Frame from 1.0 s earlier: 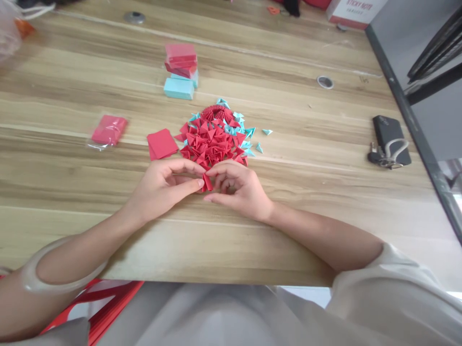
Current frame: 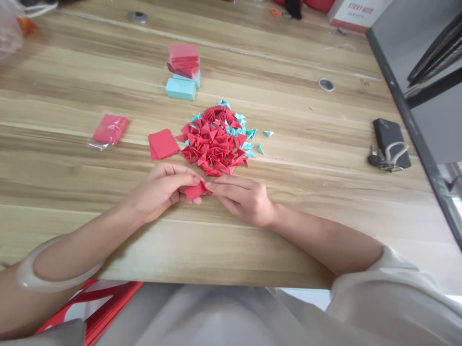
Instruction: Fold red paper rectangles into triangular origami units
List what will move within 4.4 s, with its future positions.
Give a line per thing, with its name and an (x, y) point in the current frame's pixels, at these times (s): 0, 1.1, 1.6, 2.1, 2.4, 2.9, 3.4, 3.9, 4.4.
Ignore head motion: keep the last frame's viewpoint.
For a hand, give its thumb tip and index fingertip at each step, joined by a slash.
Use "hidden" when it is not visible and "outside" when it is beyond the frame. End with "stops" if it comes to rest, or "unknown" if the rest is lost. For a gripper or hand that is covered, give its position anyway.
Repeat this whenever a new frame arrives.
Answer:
small folded red paper: (196, 190) (196, 191) (198, 190) (196, 192) (197, 192) (197, 192) (202, 192) (204, 191) (209, 197)
left hand: (202, 184)/(205, 186) (204, 183)/(204, 190) (203, 187)/(204, 190) (203, 187)/(202, 192) (205, 187)/(203, 190) (204, 185)/(203, 191) (204, 185)/(202, 192) (206, 183)/(205, 192) (210, 192)/(204, 201)
right hand: (216, 194)/(203, 192) (216, 196)/(201, 197) (219, 190)/(205, 192) (220, 195)/(206, 199) (220, 194)/(206, 200) (218, 193)/(206, 198) (212, 189)/(209, 194) (209, 189)/(212, 197) (214, 184)/(216, 192)

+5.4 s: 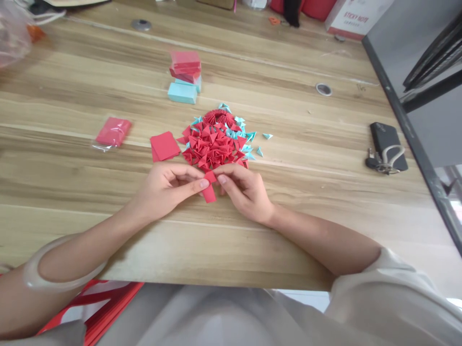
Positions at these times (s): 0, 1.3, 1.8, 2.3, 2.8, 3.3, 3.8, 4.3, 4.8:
right hand: (219, 179)/(211, 179) (210, 186)/(212, 190) (210, 185)/(215, 188) stops

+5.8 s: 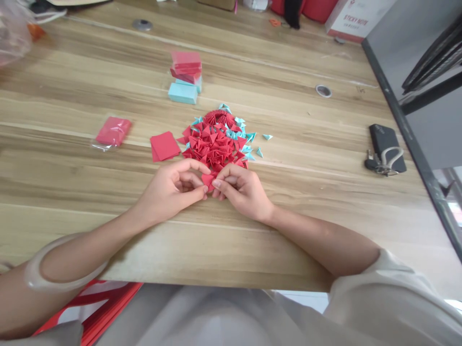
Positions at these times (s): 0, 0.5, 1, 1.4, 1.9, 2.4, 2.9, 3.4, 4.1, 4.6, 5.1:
left hand: (209, 191)/(208, 177) (209, 190)/(208, 177) (211, 188)/(209, 179) (213, 189)/(207, 178) (213, 186)/(207, 178) (213, 187)/(208, 180) (214, 187)/(208, 179) (212, 191)/(208, 181) (213, 187)/(209, 181) (213, 189)/(204, 171) (213, 181)/(207, 172)

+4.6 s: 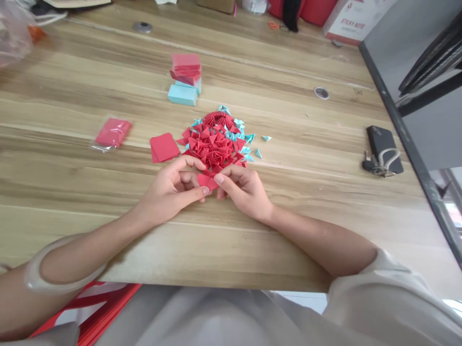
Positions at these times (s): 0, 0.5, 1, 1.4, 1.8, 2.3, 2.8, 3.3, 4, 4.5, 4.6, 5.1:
small folded red paper: (208, 182) (209, 181) (207, 180) (213, 182) (210, 185) (210, 191) (208, 185) (208, 188) (208, 191) (211, 192) (210, 189) (208, 188)
left hand: (212, 190)/(204, 172) (212, 182)/(206, 173) (211, 189)/(206, 175) (207, 185)/(206, 172) (208, 184)/(200, 174) (211, 184)/(208, 182) (207, 180)/(207, 179) (206, 182)/(208, 182) (209, 186)/(210, 186) (212, 188)/(211, 190) (211, 184)/(210, 186) (209, 183)/(208, 184)
right hand: (210, 180)/(218, 191) (210, 182)/(223, 194) (205, 188)/(213, 189) (213, 186)/(214, 189) (217, 179)/(208, 175) (211, 183)/(213, 196) (214, 179)/(210, 187) (210, 185)/(211, 188) (209, 188)/(212, 192) (210, 184)/(217, 193) (211, 182)/(214, 191) (210, 183)/(212, 189)

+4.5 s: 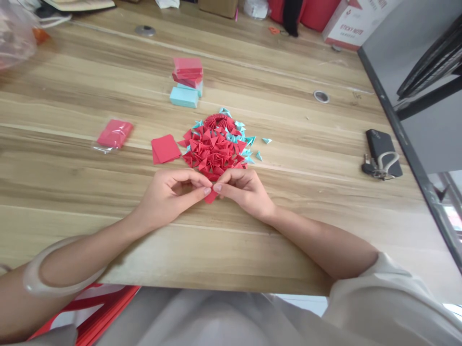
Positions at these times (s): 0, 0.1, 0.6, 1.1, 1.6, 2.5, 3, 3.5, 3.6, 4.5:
small folded red paper: (212, 194) (211, 191) (209, 190) (209, 193) (212, 193) (208, 184) stops
left hand: (213, 190)/(212, 192) (212, 187)/(211, 188) (210, 185)/(209, 186) (211, 187)/(212, 189) (215, 189)/(214, 187) (207, 181)/(209, 180) (206, 182)/(210, 178) (208, 181)/(213, 176) stops
right hand: (211, 186)/(218, 195) (212, 185)/(215, 193) (212, 185)/(213, 191) (210, 188)/(215, 193) (212, 186)/(218, 192) (209, 193)/(213, 193) (209, 195)/(210, 195) (212, 193)/(213, 195) (213, 194)/(212, 195) (208, 193)/(209, 194)

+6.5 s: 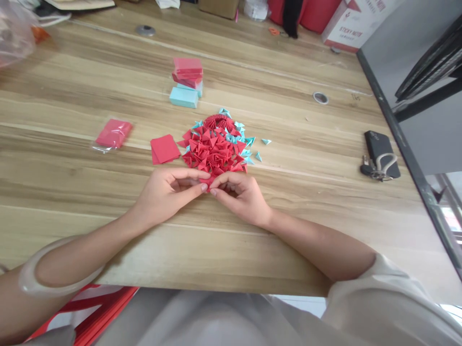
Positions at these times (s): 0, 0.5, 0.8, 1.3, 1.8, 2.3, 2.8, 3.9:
small folded red paper: (207, 183) (207, 184) (208, 185) (208, 186) (207, 186) (205, 184) (207, 186) (209, 197)
left hand: (210, 187)/(213, 180) (210, 191)/(214, 182) (210, 192)/(214, 183) (212, 194)/(213, 184) (209, 191)/(208, 185) (209, 191)/(207, 185) (208, 192)/(207, 190) (213, 200)/(212, 204)
right hand: (211, 192)/(210, 193) (212, 194)/(212, 195) (211, 193)/(214, 194) (213, 191)/(219, 192) (217, 180)/(222, 182) (219, 176)/(223, 179) (214, 185)/(217, 185) (213, 184)/(215, 188)

